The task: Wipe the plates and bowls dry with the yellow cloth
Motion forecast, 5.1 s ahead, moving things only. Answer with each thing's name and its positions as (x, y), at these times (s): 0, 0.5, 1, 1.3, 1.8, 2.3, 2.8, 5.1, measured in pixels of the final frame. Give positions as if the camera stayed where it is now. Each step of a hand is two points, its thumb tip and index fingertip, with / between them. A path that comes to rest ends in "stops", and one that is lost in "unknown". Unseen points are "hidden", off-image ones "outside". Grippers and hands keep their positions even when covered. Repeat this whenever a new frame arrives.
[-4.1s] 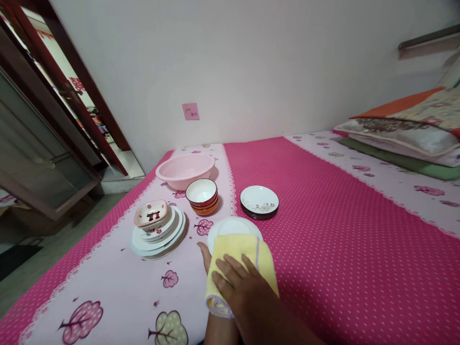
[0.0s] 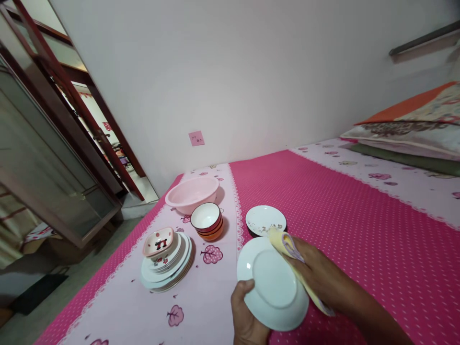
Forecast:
yellow cloth: hidden hidden (301, 264) (310, 275) (256, 254) (268, 246) (276, 237) (266, 250)
white floral plate: (272, 284) (265, 278) (259, 272) (271, 273) (238, 249) (254, 272) (270, 288) (271, 300)

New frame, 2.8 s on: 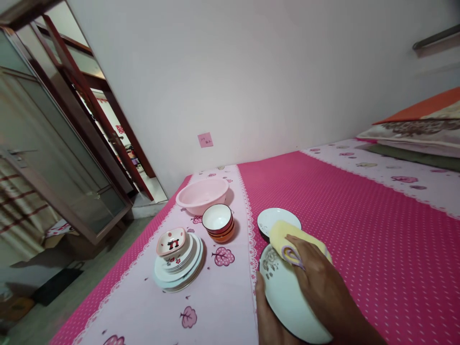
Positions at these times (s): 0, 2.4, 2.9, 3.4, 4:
yellow cloth: (293, 241) (282, 254) (298, 258) (319, 264) (283, 258)
white floral plate: (289, 295) (290, 308) (273, 284) (287, 303) (291, 302)
left hand: (259, 270)/(278, 259) (258, 265)/(281, 256) (249, 266)/(267, 259) (250, 266)/(274, 257) (262, 269)/(278, 260)
right hand: (294, 254)/(284, 239) (288, 271)/(270, 260) unknown

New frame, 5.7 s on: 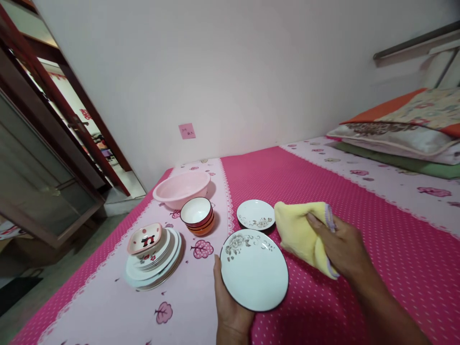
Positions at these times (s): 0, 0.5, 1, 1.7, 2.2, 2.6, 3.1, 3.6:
yellow cloth: (305, 235) (300, 260) (275, 284) (312, 287) (316, 287) (330, 219) (329, 224) (324, 225)
white floral plate: (254, 270) (242, 262) (230, 253) (264, 280) (274, 281) (263, 250) (256, 227) (257, 213)
left hand: (220, 257)/(237, 248) (213, 258)/(221, 248) (204, 257)/(207, 241) (235, 251)/(236, 250) (241, 256)/(246, 256) unknown
right hand: (306, 215)/(304, 220) (286, 237)/(297, 248) (252, 258)/(255, 260) (286, 267)/(287, 263) (290, 265)/(291, 261) (358, 202)/(331, 202) (350, 208)/(336, 210) (341, 207)/(331, 210)

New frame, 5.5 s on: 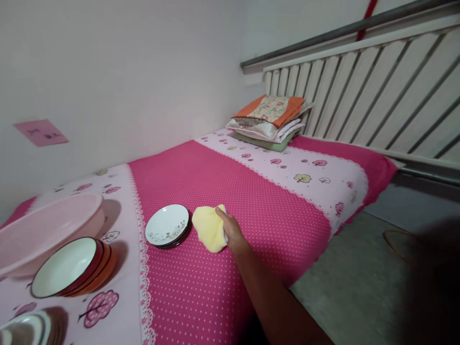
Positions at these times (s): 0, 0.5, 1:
yellow cloth: (210, 228) (219, 221) (222, 219)
right hand: (217, 207)/(214, 213) (228, 206)/(222, 207) (223, 213)/(226, 209)

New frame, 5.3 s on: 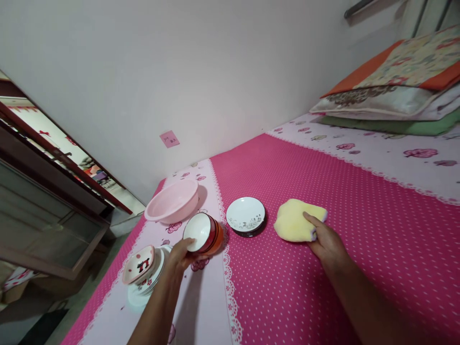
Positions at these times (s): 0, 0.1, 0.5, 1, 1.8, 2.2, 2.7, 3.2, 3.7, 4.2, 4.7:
yellow cloth: (298, 220) (298, 220) (308, 218) (305, 218) (296, 224) (294, 227) (300, 226) (291, 216) (260, 222) (262, 222) (284, 221)
red bowl with white inside: (198, 233) (203, 235) (227, 246) (231, 248) (230, 248) (219, 246) (193, 254) (200, 247) (220, 235) (228, 237) (222, 245)
stack of red and orange bowls: (213, 241) (218, 244) (243, 258) (237, 262) stops
right hand: (300, 214)/(301, 209) (304, 213)/(305, 208) (314, 210)/(316, 206) (309, 211)/(310, 207) (299, 217)/(299, 213) (297, 221)/(298, 215) (300, 223)/(304, 217) (297, 210)/(294, 203) (254, 220)/(258, 203) (249, 226)/(253, 219) (269, 235)/(280, 215)

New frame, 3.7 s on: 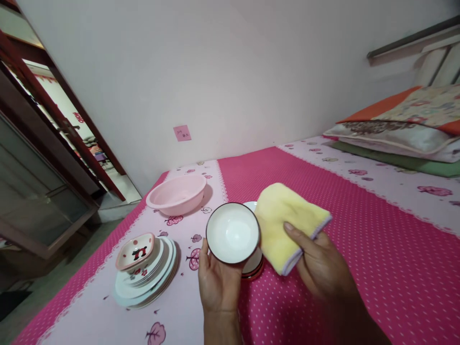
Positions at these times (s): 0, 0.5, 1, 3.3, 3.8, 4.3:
yellow cloth: (287, 224) (289, 225) (327, 223) (276, 263) (265, 274) (266, 267)
red bowl with white inside: (233, 233) (244, 236) (235, 243) (246, 248) (244, 244) (239, 255)
left hand: (208, 239)/(211, 223) (215, 246)/(223, 224) (203, 248)/(211, 231) (235, 255)/(240, 231) (227, 240)/(238, 232) (221, 250)/(232, 235)
right hand: (285, 219)/(283, 206) (277, 226)/(275, 221) (307, 235)/(320, 218) (260, 261)/(251, 241) (253, 270)/(259, 280) (247, 275)/(243, 248)

